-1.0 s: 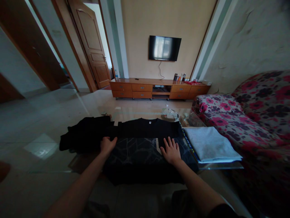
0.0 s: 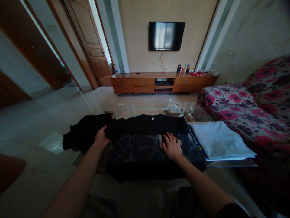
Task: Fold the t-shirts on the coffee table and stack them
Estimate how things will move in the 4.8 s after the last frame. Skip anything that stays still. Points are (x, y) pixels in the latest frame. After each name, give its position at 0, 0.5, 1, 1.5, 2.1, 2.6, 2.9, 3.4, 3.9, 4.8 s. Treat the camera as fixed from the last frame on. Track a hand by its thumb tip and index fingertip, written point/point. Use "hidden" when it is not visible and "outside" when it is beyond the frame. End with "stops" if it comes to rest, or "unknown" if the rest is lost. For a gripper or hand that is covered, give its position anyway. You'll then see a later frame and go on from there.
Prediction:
left hand: (108, 126)/(110, 124) (127, 144)/(132, 135) (123, 147)/(123, 137) (130, 141)/(130, 133) (130, 143)/(130, 134) (130, 143)/(130, 134) (130, 143)/(130, 134) (130, 143)/(130, 134) (130, 143)/(131, 134) (127, 141)/(126, 132)
right hand: (163, 142)/(164, 135) (163, 143)/(164, 135) (163, 143)/(164, 136) (184, 131)/(184, 129) (197, 128)/(198, 129) (196, 128)/(195, 129) (190, 128)/(190, 124) (198, 132)/(206, 130) (172, 136)/(170, 131) (175, 139)/(178, 131)

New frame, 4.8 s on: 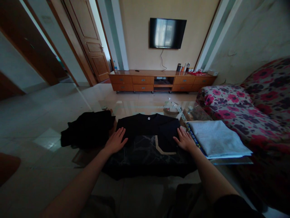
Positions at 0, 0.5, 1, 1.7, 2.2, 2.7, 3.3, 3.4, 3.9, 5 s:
black t-shirt with patterned band and pocket: (149, 145) (150, 144) (150, 143) (150, 140) (150, 139) (150, 139) (150, 140) (151, 139) (151, 140) (152, 146)
left hand: (127, 139)/(126, 130) (128, 138)/(127, 130) (128, 131)/(124, 124) (128, 122)/(125, 117) (140, 125)/(139, 119) (144, 126)/(143, 119) (140, 129)/(139, 122) (136, 128)/(135, 121) (126, 127)/(126, 121) (113, 182)/(111, 181)
right hand: (175, 137)/(178, 129) (172, 136)/(175, 128) (169, 129)/(173, 123) (168, 122)/(174, 116) (162, 122)/(164, 117) (157, 125)/(158, 119) (165, 126)/(166, 121) (168, 125)/(171, 120) (176, 124)/(178, 119) (195, 178)/(197, 176)

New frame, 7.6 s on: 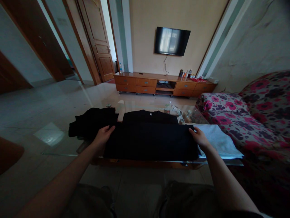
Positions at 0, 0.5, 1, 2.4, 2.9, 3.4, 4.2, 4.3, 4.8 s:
left hand: (116, 127)/(116, 129) (120, 128)/(118, 129) (118, 129)/(122, 126) (132, 134)/(131, 127) (145, 140)/(146, 131) (142, 143)/(142, 133) (126, 144)/(122, 136) (126, 140)/(122, 133) (129, 135)/(125, 127)
right hand: (189, 129)/(188, 130) (183, 130)/(185, 129) (185, 133)/(182, 131) (170, 136)/(173, 130) (152, 136)/(157, 129) (154, 141)/(157, 133) (175, 145)/(177, 137) (176, 142)/(178, 134) (172, 135)/(176, 129)

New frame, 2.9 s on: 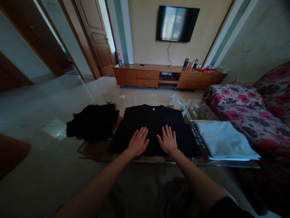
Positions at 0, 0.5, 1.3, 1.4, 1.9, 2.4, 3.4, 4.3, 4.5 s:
black t-shirt with patterned band and pocket: (154, 131) (153, 131) (154, 136) (154, 135) (153, 135) (154, 134) (154, 136) (153, 139) (153, 140)
left hand: (149, 140)/(149, 130) (146, 144)/(145, 132) (128, 145)/(123, 135) (128, 141)/(124, 132) (131, 134)/(127, 126) (143, 133)/(141, 125) (127, 132)/(122, 124) (128, 119)/(123, 115) (127, 117)/(123, 113)
right hand: (157, 136)/(162, 127) (158, 142)/(161, 132) (182, 146)/(184, 136) (183, 142)/(186, 133) (179, 135)/(183, 127) (166, 132)/(170, 124) (180, 135)/(186, 128) (183, 122)/(186, 119) (182, 119)/(184, 116)

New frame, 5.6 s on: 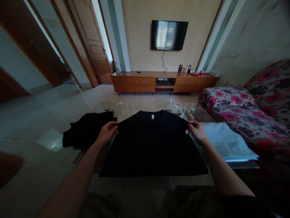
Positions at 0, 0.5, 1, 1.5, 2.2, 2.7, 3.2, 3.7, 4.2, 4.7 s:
black t-shirt with patterned band and pocket: (153, 144) (154, 154) (154, 154) (155, 155) (155, 155) (155, 155) (155, 155) (155, 156) (154, 155) (154, 152)
left hand: (119, 126)/(118, 124) (116, 157)/(120, 150) (128, 161)/(131, 159) (129, 163)/(133, 163) (137, 154)/(137, 154) (139, 152)/(138, 141) (143, 145)/(142, 136) (151, 144)/(151, 134) (136, 144)/(132, 133) (129, 140)/(126, 131)
right hand: (190, 125)/(189, 125) (189, 152)/(185, 143) (180, 159)/(173, 154) (182, 164)/(177, 162) (177, 147)/(176, 145) (176, 147)/(180, 137) (165, 142)/(168, 134) (149, 141)/(152, 133) (170, 141)/(173, 133) (175, 137)/(183, 130)

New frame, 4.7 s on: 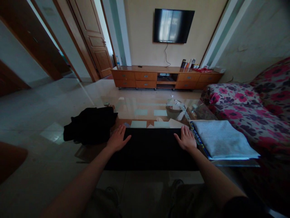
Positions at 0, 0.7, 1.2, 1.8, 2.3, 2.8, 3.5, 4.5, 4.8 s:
black t-shirt with patterned band and pocket: (154, 148) (154, 146) (154, 146) (153, 146) (154, 144) stops
left hand: (129, 136)/(126, 126) (145, 145)/(146, 133) (152, 157)/(157, 143) (132, 137)/(126, 128) (131, 137)/(126, 128) (121, 131)/(117, 126) (118, 130)/(117, 131) (124, 131)/(121, 124) (125, 133)/(122, 125)
right hand: (176, 134)/(183, 127) (163, 140)/(167, 130) (156, 145)/(160, 135) (174, 135)/(180, 129) (180, 134)/(184, 127) stops

